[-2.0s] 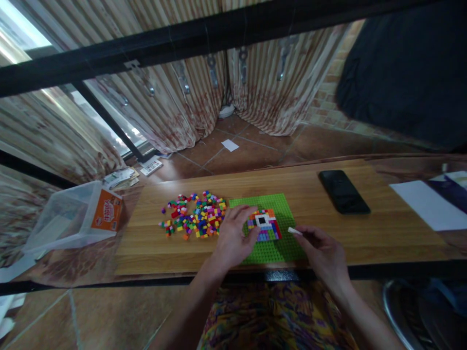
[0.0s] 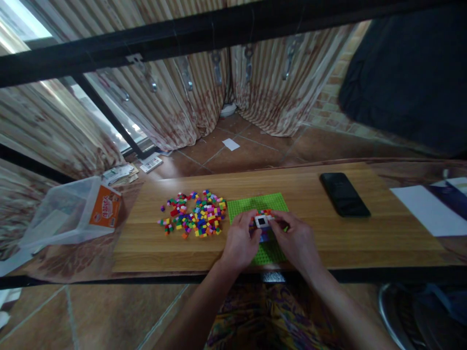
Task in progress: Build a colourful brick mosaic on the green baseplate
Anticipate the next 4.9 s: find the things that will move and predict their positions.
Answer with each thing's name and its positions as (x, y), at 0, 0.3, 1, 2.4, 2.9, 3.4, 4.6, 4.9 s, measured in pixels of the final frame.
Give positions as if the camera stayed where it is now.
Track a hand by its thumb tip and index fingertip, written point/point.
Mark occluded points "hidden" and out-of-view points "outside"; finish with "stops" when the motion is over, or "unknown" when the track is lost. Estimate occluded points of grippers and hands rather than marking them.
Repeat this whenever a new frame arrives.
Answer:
long white brick: (271, 218) hidden hidden hidden (298, 219) (300, 222) stops
long red brick: hidden hidden hidden hidden hidden hidden (206, 221) (248, 216)
left hand: (257, 230)/(258, 213) (257, 229)/(259, 213) (260, 227)/(266, 218) (264, 233)/(266, 220) (264, 233)/(267, 219) (253, 236)/(255, 220) (211, 222)/(212, 222) (249, 219)/(254, 218)
right hand: (272, 220)/(269, 215) (270, 221)/(265, 215) (271, 224)/(265, 216) (271, 226)/(261, 218) (297, 226)/(295, 217) (301, 228)/(296, 217) (301, 224)/(296, 218) (301, 223)/(296, 217)

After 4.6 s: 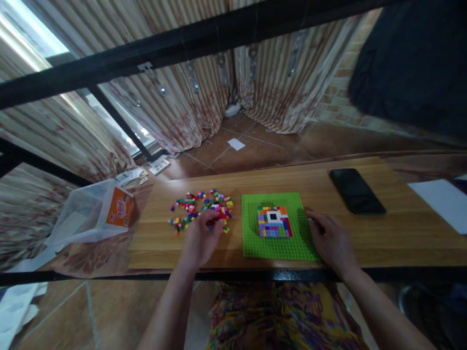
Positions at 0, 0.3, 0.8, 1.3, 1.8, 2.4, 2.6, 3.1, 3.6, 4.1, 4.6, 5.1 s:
long white brick: (310, 220) (311, 220) hidden hidden hidden (312, 219) (314, 218) (288, 232) (258, 212) (264, 209) stops
long red brick: (215, 220) (256, 214) (271, 206) (275, 207) stops
left hand: (220, 220)/(221, 220) (257, 218)/(262, 216) (270, 208)/(276, 209) (270, 206)/(273, 214) (272, 208)/(273, 213) (270, 209)/(272, 213) (270, 208)/(273, 213) (269, 234)/(271, 228) (256, 213)/(258, 212) (260, 209)/(263, 209) (260, 209)/(264, 210) (260, 210)/(265, 212)
right hand: (311, 222)/(306, 216) (311, 221)/(305, 215) (312, 221)/(305, 215) (312, 221)/(305, 215) (312, 221)/(306, 215) (312, 221)/(307, 216) (314, 221)/(312, 216) (291, 235)/(288, 225) (285, 226)/(281, 217) (286, 210)/(281, 205) (270, 207)/(265, 210) (269, 208)/(266, 211)

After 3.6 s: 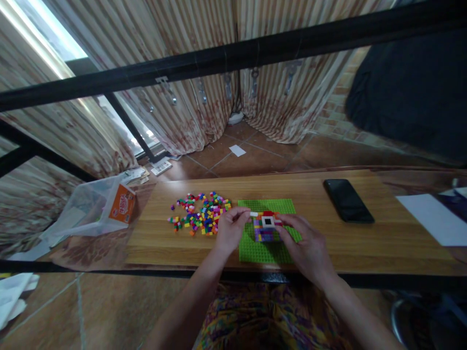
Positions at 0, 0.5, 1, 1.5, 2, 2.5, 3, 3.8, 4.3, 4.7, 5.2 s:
small dark blue brick: hidden hidden hidden hidden hidden hidden hidden (250, 232) (261, 236) stops
small light blue brick: hidden hidden hidden hidden hidden hidden hidden (246, 234) (259, 234) (257, 233) (259, 244)
left hand: (252, 215)/(254, 214) (256, 212)/(259, 212) (256, 212)/(260, 213) (256, 213)/(261, 215) (257, 214)/(261, 215) (238, 217)/(245, 217) (199, 214)/(201, 212) (244, 230)/(247, 228) (260, 236)/(261, 233) (260, 237)/(259, 232) (260, 244)/(257, 240)
right hand: (279, 227)/(275, 219) (280, 213)/(276, 208) (265, 210)/(261, 213) (265, 211)/(262, 214) (263, 211)/(261, 213) (281, 212)/(280, 212) (308, 226)/(307, 226) (284, 233)/(281, 225) (265, 242)/(260, 233) (264, 242)/(259, 236) (271, 237)/(269, 235)

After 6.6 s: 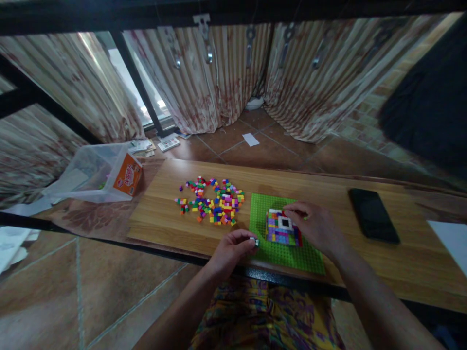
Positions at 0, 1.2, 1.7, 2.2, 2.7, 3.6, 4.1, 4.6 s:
small light blue brick: (255, 241) (251, 238) (259, 236) (267, 238) (270, 215) (272, 213) (274, 215) hidden
small dark green brick: (257, 244) (255, 239) (264, 239) (273, 240) (322, 237) (318, 237) (318, 238) (282, 256)
left hand: (258, 243)/(256, 241) (257, 241)/(254, 235) (260, 239)/(259, 225) (269, 240)/(266, 234) (272, 218)/(273, 215) (271, 212)/(271, 209) (271, 219)/(278, 217) (276, 217)/(281, 216)
right hand: (287, 211)/(281, 212) (278, 210)/(273, 210) (265, 243)/(258, 230) (274, 240)/(268, 234) (317, 239)/(313, 233) (314, 241)/(309, 234) (312, 241)/(308, 235) (310, 241)/(304, 235)

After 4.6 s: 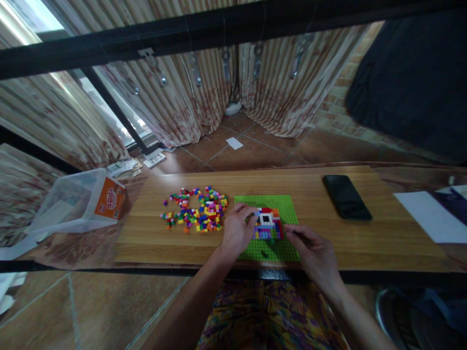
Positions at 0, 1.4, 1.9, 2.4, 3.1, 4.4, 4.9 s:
small dark green brick: (265, 253) (265, 253) (265, 253) (258, 254) (244, 227) (251, 214) (252, 212)
left hand: (256, 216)/(261, 214) (256, 219)/(260, 213) (249, 222)/(259, 212) (262, 256)/(258, 249) (242, 228)/(246, 224) (247, 215)/(252, 213) (250, 214)/(254, 210)
right hand: (288, 233)/(284, 229) (274, 295)/(266, 295) (270, 294)/(262, 293) (281, 296)/(270, 295) (281, 290)/(273, 283) (274, 293)/(265, 292) (274, 293)/(266, 296)

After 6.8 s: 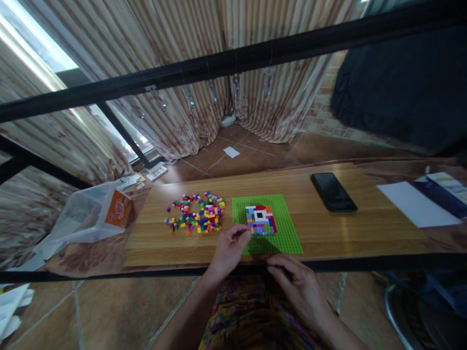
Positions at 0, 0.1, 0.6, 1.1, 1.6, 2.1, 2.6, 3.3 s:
small dark green brick: (250, 228) (251, 229) (253, 234) (256, 238) (245, 211) (247, 211) (248, 211) hidden
left hand: (251, 233)/(253, 233) (260, 249)/(261, 249) (262, 255)/(259, 257) (254, 238)/(255, 238) (246, 214)/(247, 214) (248, 213)/(248, 213) (248, 212)/(249, 213) (221, 230)/(223, 229)
right hand: (271, 269)/(265, 266) (267, 264)/(261, 263) (262, 258)/(255, 259) (262, 248)/(257, 244) (275, 248)/(268, 246) (277, 245)/(272, 243) (283, 225)/(280, 221) (284, 239)/(283, 233)

